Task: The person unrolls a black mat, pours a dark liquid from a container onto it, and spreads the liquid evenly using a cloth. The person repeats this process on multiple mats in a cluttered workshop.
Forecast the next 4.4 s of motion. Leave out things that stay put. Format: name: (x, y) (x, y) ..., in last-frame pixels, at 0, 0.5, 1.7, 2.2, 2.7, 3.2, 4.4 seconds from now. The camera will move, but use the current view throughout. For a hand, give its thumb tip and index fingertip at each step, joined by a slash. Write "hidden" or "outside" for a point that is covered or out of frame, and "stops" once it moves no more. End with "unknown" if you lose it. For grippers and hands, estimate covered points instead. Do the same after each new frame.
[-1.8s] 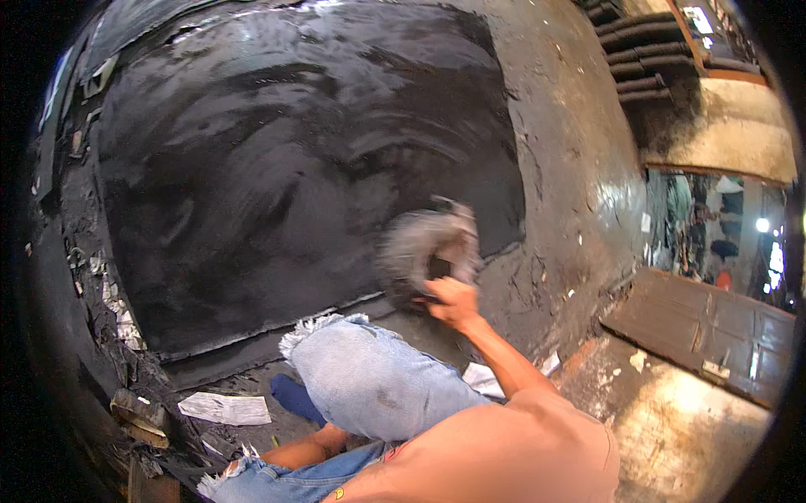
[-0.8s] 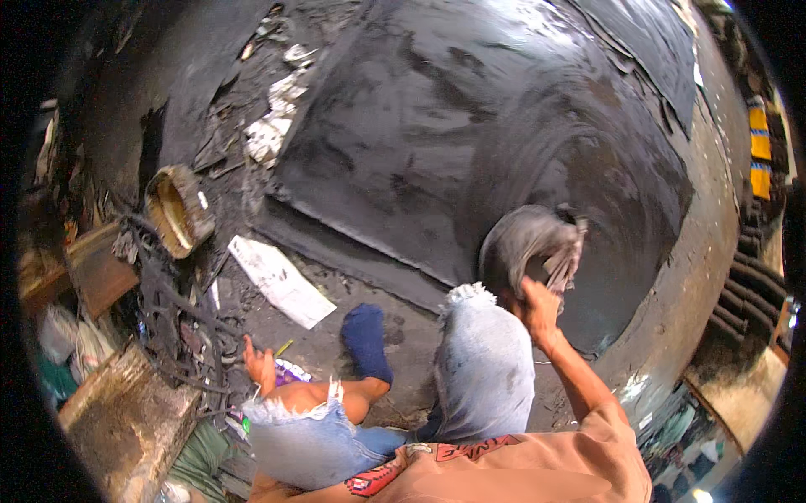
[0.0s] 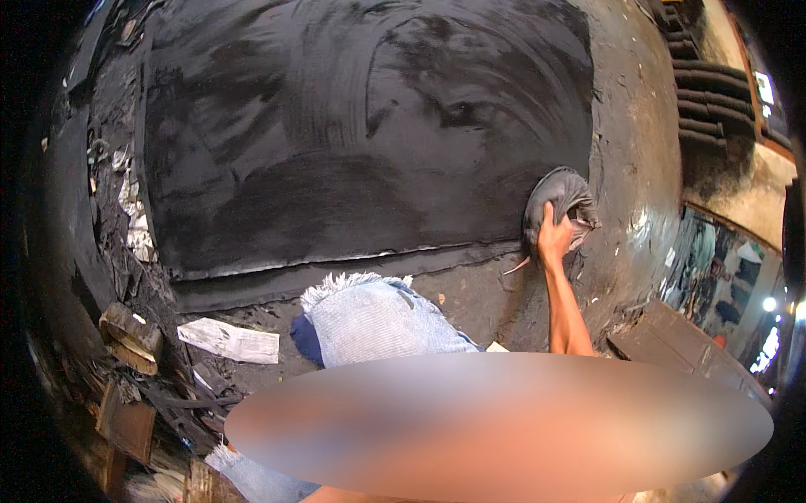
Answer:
bunched gray cloth: (560, 209) (544, 176) (575, 265) (581, 267) stops
black mat with wet streaks: (365, 119) (365, 119) (356, 97) (342, 89) outside hidden outside
left hand: (252, 396)/(232, 395) (229, 388)/(212, 386) (189, 277)/(182, 272) unknown
right hand: (542, 204)/(548, 216) (500, 192)/(505, 197) (568, 248)/(580, 264) (599, 193)/(592, 196) unknown

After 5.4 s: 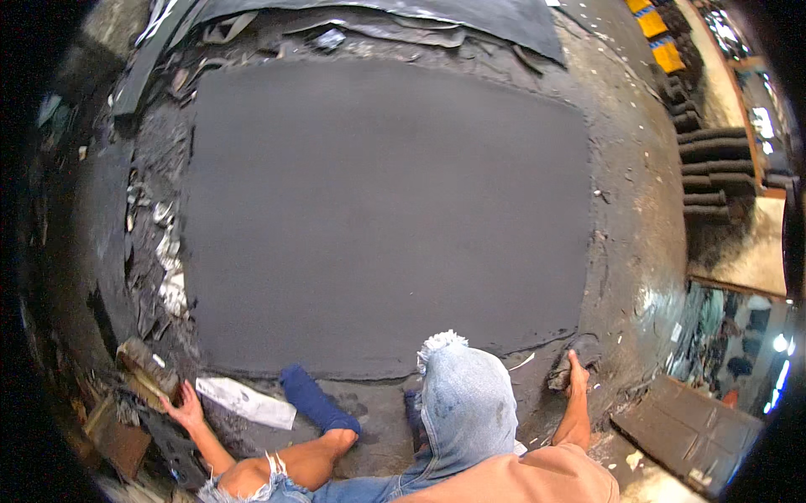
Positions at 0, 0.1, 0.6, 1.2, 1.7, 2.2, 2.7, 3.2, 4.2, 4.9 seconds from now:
bunched gray cloth: (574, 360) (564, 357) (576, 314) (527, 267) (524, 266) (525, 268) (461, 203) (282, 94) (441, 155) (511, 132)
grimy cut plastic container: (149, 373) (142, 384) (131, 370) (203, 282) (304, 206) (317, 198) (217, 217) (131, 347) (141, 370) (141, 370)
left hand: (158, 390)/(175, 381) (156, 398)/(169, 388) (142, 393)/(141, 381) (190, 321)/(193, 291) (276, 238)/(246, 210) (303, 222)/(254, 192) (196, 257)/(194, 242) (135, 375)/(143, 360) (197, 376)/(185, 372) (240, 370)/(194, 325)
right hand: (571, 356)/(577, 368) (567, 354)/(572, 359) (560, 326)/(588, 324) (489, 289)/(525, 273) (486, 280)/(522, 269) (484, 281)/(522, 269) (418, 226)/(444, 224) (241, 132)/(258, 118) (416, 190)/(436, 188) (497, 160)/(508, 158)

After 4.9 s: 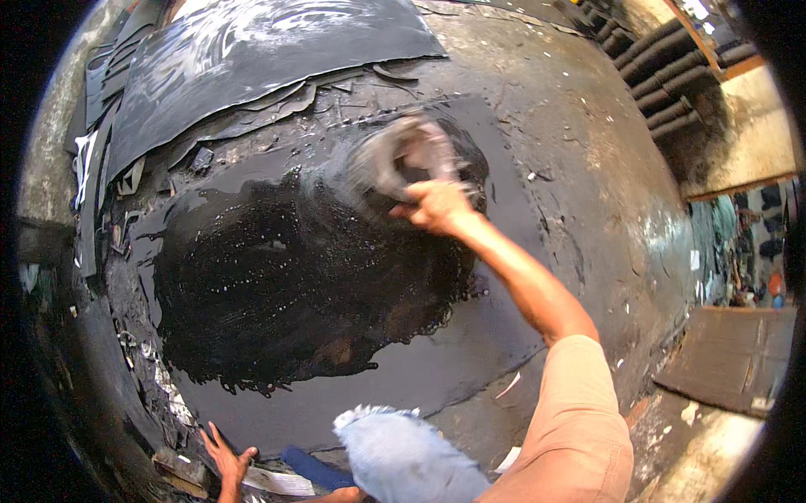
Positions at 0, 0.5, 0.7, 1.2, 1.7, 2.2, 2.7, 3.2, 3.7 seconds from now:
bunched gray cloth: (405, 163) (519, 121) (348, 140) (534, 139) (313, 159) (313, 130) (160, 191) (151, 265) (277, 264)
left hand: (255, 452)/(208, 424) (252, 447)/(211, 409) (248, 447)/(209, 411) (255, 440)/(212, 407) (253, 445)/(216, 411) stops
right hand: (398, 202)/(415, 191) (472, 105)/(491, 115) (317, 156)/(335, 151) (506, 140)/(523, 152) (269, 183)/(291, 185) (284, 159)/(307, 156) (153, 230)/(165, 217) (161, 294)/(167, 277) (255, 284)/(283, 279)

